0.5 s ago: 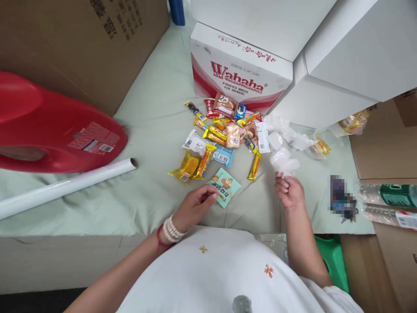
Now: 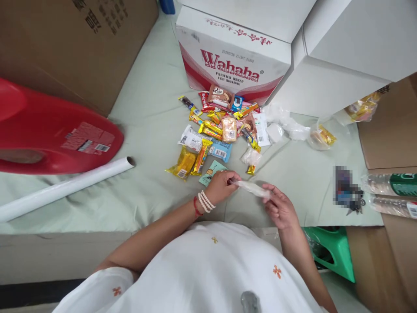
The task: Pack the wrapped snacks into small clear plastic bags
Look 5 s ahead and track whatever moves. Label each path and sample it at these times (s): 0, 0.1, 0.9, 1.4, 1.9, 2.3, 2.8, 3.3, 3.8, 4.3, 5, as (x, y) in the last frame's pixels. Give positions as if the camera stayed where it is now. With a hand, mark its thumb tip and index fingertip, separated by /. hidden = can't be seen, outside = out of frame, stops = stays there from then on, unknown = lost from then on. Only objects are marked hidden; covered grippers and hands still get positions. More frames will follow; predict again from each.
clear plastic bag: (253, 188) (254, 182) (241, 190) (242, 191) (242, 190) (252, 194) (250, 197) (247, 194) (247, 197) (251, 199) (258, 196)
left hand: (239, 186)/(240, 185) (243, 192)/(235, 194) (244, 193)/(237, 195) (225, 190)/(216, 196) (207, 168)/(203, 171) (263, 208)/(252, 196) (243, 200)/(238, 194) (235, 196)/(235, 190) (220, 187)/(217, 194) (233, 191)/(228, 172) (235, 198)/(245, 189)
right hand: (268, 190)/(264, 185) (284, 185)/(275, 178) (242, 201)/(238, 195) (265, 191)/(265, 195) (265, 204)/(267, 208) (259, 211)/(261, 214) (272, 198)/(268, 199) (265, 183)/(263, 186) (278, 188)/(277, 191) (272, 194)/(268, 192) (285, 191)/(282, 192)

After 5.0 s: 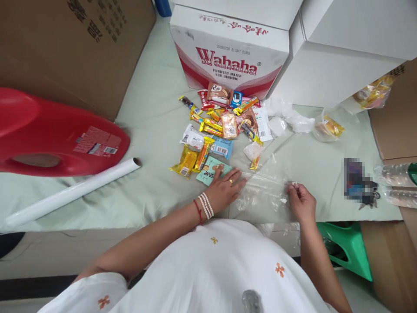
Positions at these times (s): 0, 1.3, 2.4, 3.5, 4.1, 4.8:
clear plastic bag: (262, 191) (257, 193) (262, 182) (267, 183) (260, 180) (301, 146)
pale orange square wrapped snack: (229, 125) (252, 184) (256, 185) (255, 183) (257, 179) (299, 147)
left hand: (238, 194)/(248, 185) (218, 203)/(237, 186) (239, 186)/(245, 179) (250, 186)/(253, 187) (251, 185)/(246, 178) (238, 199)/(244, 185)
right hand: (290, 186)/(288, 187) (261, 193)/(255, 175) (261, 160)/(264, 142) (257, 201)/(248, 196) (268, 185)/(264, 184) unknown

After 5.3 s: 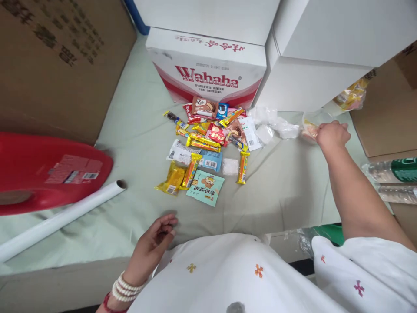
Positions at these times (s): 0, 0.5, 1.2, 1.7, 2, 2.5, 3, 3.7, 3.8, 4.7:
clear plastic bag: (230, 166) (225, 168) (228, 201) (220, 189) (217, 192) (218, 205) (221, 208) (222, 216) (226, 211) (231, 216)
left hand: (176, 229)/(175, 216) (176, 227)/(179, 219) (219, 197)/(217, 199) (217, 205)/(220, 207) (216, 202)/(217, 201) (206, 198)/(205, 203) (213, 204)/(212, 213) (214, 203)/(213, 201) (214, 203)/(212, 200) (230, 199)/(225, 201)
right hand: (314, 118)/(315, 132) (235, 172)/(233, 172) (248, 195)/(250, 197) (235, 192)/(234, 196) (217, 199)/(220, 202) (241, 201)/(242, 206) (233, 196)/(226, 193) (240, 197)/(242, 199) (244, 193)/(245, 194) (247, 202)/(246, 204)

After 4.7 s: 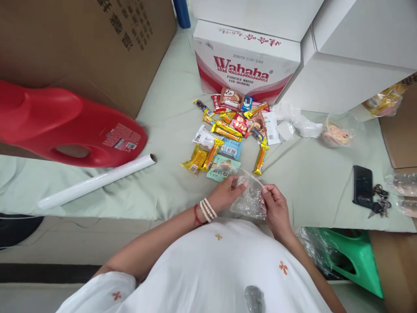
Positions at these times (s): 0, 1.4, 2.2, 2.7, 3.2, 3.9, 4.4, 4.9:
clear plastic bag: (250, 197) (251, 195) (254, 184) (256, 188) (253, 192) (251, 188) stops
left hand: (247, 184)/(241, 186) (255, 182)/(249, 166) (242, 162)/(242, 171) (265, 178)/(260, 176) (259, 168)/(257, 172) (253, 163)/(251, 168) (251, 163)/(248, 170) (255, 170)/(249, 175)
right hand: (263, 188)/(261, 192) (265, 182)/(263, 183) (275, 179)/(271, 180) (267, 178)/(262, 177) (260, 176)/(255, 175) (259, 177)/(254, 174) (266, 174)/(264, 173) (267, 176)/(264, 174)

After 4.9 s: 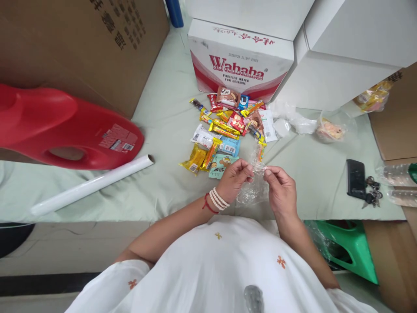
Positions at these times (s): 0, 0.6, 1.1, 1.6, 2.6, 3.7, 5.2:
clear plastic bag: (253, 183) (251, 174) (251, 172) (270, 177) (261, 179) (264, 188) (266, 183)
left hand: (255, 165)/(249, 171) (237, 162)/(230, 166) (253, 158)/(246, 172) (232, 172)/(229, 174) (240, 176)/(243, 170) (240, 186)/(243, 180) (249, 201)/(253, 200)
right hand: (267, 171)/(264, 170) (272, 169)/(271, 173) (268, 173)/(265, 176) (307, 165)/(306, 168) (284, 167)/(286, 171) (269, 193)/(263, 191) (250, 192)/(257, 169)

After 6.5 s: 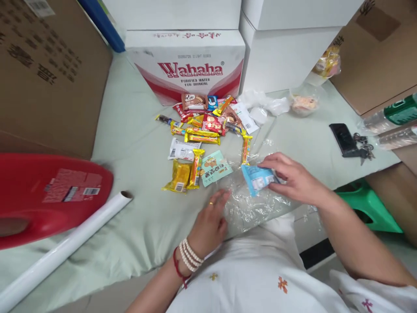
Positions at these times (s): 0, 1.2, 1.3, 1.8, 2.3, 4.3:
clear plastic bag: (255, 196) (255, 196) (261, 174) (241, 184) (258, 180) (300, 93)
light blue snack packet: (258, 177) (253, 183) (253, 183) (245, 183) (247, 182) (303, 92)
left hand: (218, 220)/(230, 192) (224, 177)/(215, 164) (227, 178)/(216, 160) (220, 182)/(223, 181) (238, 184)/(236, 194) (181, 213)/(188, 208)
right hand: (268, 183)/(255, 167) (255, 156)/(250, 138) (247, 160)/(240, 142) (254, 184)/(251, 190) (258, 197)/(243, 196) (313, 93)/(310, 90)

